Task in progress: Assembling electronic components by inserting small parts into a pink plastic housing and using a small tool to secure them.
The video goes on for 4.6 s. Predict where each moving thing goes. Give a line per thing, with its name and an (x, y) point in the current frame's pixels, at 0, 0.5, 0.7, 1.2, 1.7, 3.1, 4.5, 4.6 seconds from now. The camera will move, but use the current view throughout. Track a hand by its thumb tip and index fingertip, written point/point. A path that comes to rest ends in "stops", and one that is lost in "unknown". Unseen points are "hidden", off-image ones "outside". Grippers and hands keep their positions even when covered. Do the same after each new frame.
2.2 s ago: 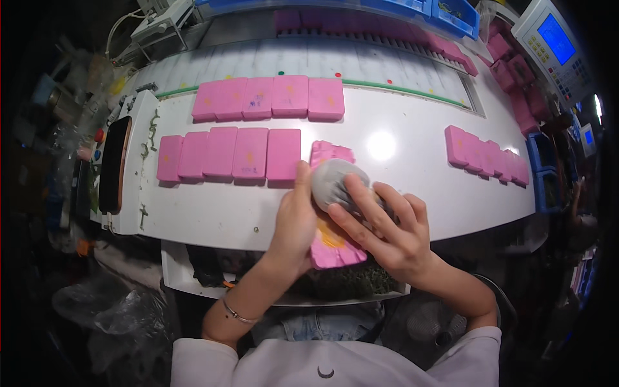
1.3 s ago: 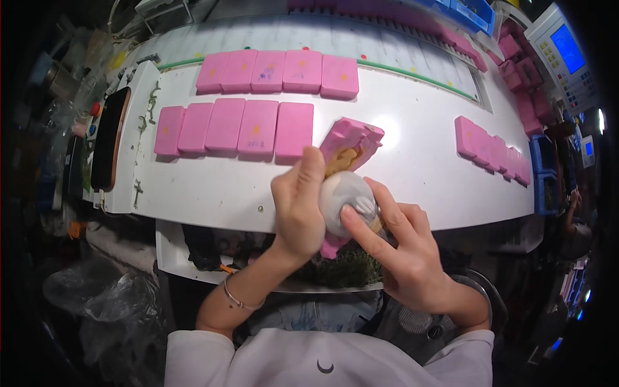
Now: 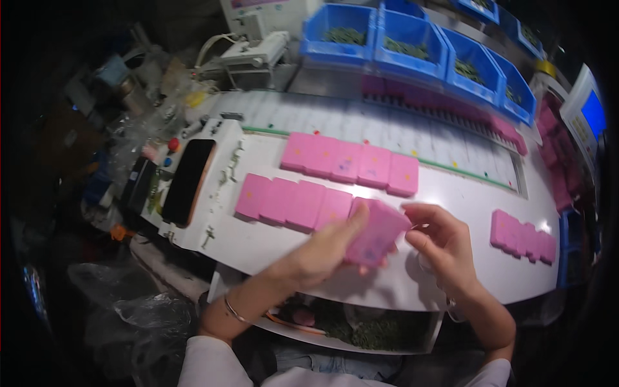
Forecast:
pink mold with yellow cavity: (375, 232) (253, 88) (257, 87) (301, 79) hidden hidden hidden hidden
pink mold with green and yellow cavity: (403, 174) (403, 179) (404, 177) (410, 240) (381, 291) (366, 329) stops
green wax ring piece: hidden hidden hidden hidden (384, 266) (394, 309) (397, 346) (393, 342)
left hand: (358, 200)/(390, 231) (260, 94)/(246, 93) (258, 93)/(241, 90) (416, 233)/(425, 252) (366, 245)/(401, 266) (387, 318)/(393, 296) (385, 337)/(400, 329) (384, 335)/(399, 325)
right hand: (405, 240)/(407, 210) (408, 209)/(411, 164) (408, 201)/(410, 159) (397, 279)/(425, 215) (400, 301)/(402, 280) (403, 322)/(420, 314) (406, 337)/(405, 321) (404, 332)/(397, 328)

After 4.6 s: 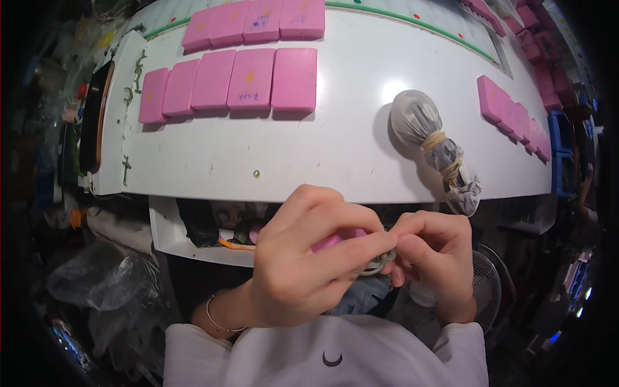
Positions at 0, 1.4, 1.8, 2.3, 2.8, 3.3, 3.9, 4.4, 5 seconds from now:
gray cloth powder pouch: (432, 144) (432, 144) (432, 144) (372, 128) (374, 130) (383, 148) (422, 156) stops
pink mold with green and yellow cavity: (337, 242) (346, 225) (367, 186) (360, 173) (354, 170) (326, 131) (373, 153) (221, 40) outside
left hand: (364, 250)/(384, 233) (309, 177)/(347, 179) (322, 113)/(388, 156) (304, 88)/(370, 116) (307, 88)/(368, 115) (271, 82)/(330, 80) (393, 168)/(385, 103) (175, 30)/(231, 18) (165, 4)/(152, 14)

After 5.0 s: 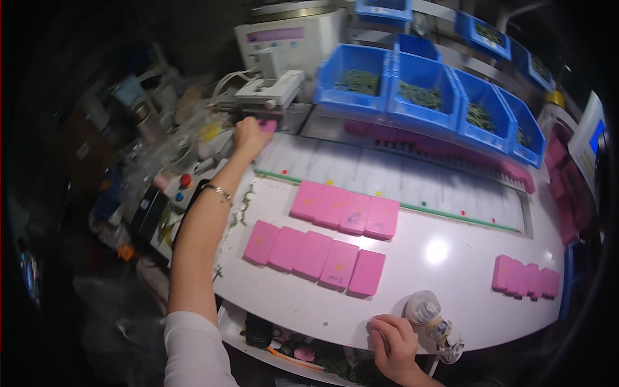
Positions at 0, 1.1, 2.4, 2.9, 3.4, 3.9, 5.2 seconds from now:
pink mold with blue cavity: (382, 218) (382, 218) (382, 218) (382, 218) (382, 218) (381, 218) (377, 340)
row of pink molds: (524, 279) (525, 288) (519, 304) stops
row of pink molds: (479, 155) (479, 155) (488, 165) (527, 217) (513, 252) (513, 246) (513, 246)
left hand: (271, 133)/(257, 136) (485, 300)/(504, 268) (464, 158)/(474, 135) (510, 220)/(507, 192) (497, 267)/(502, 229) (432, 337)/(434, 324) (367, 300)/(401, 317)
right hand: (375, 332)/(376, 321) (543, 287)/(549, 280) (524, 164)/(524, 160) (551, 220)/(553, 218) (542, 246)/(548, 245) (393, 237)/(397, 200) (389, 356)/(388, 342)

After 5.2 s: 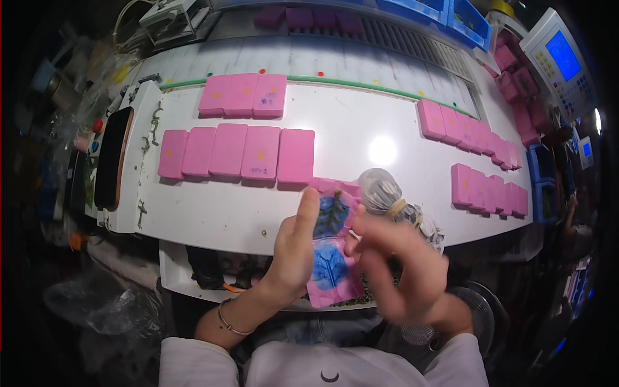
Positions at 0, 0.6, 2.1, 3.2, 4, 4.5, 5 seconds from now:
gray cloth powder pouch: (395, 205) (395, 205) (395, 205) (395, 205) (381, 198) (351, 194) (366, 204)
pink mold with blue cavity: (332, 242) (326, 250) (344, 271) (317, 288) (325, 234) (332, 229) (329, 207)
green wax branch piece: (333, 212) (340, 233) (387, 242) (555, 197) hidden hidden hidden
left hand: (303, 189)/(355, 208) (308, 195)/(350, 233) (350, 249)/(355, 241) (335, 264)/(329, 257) (296, 178)/(344, 201) (297, 162)/(346, 182) (292, 161)/(343, 174)
right hand: (355, 263)/(346, 240) (346, 241)/(349, 228) (381, 253)/(378, 242) (549, 189)/(547, 189) (408, 230)/(394, 192) (386, 238)/(358, 203) (397, 251)/(374, 209)

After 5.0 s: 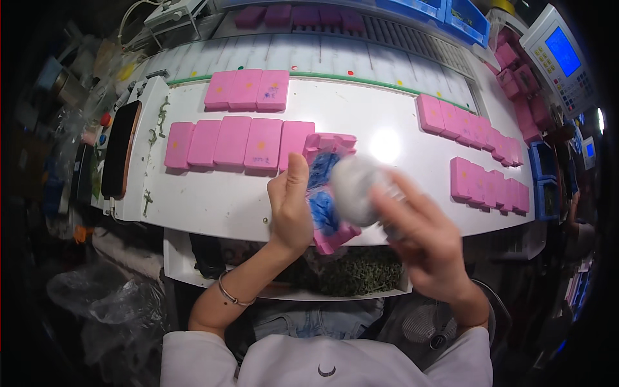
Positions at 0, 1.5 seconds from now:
gray cloth powder pouch: (364, 192) (393, 199)
pink mold with blue cavity: (327, 193) (178, 44)
left hand: (292, 150)/(342, 163) (182, 45)/(175, 50)
right hand: (395, 239)/(370, 195) (316, 203)/(316, 158)

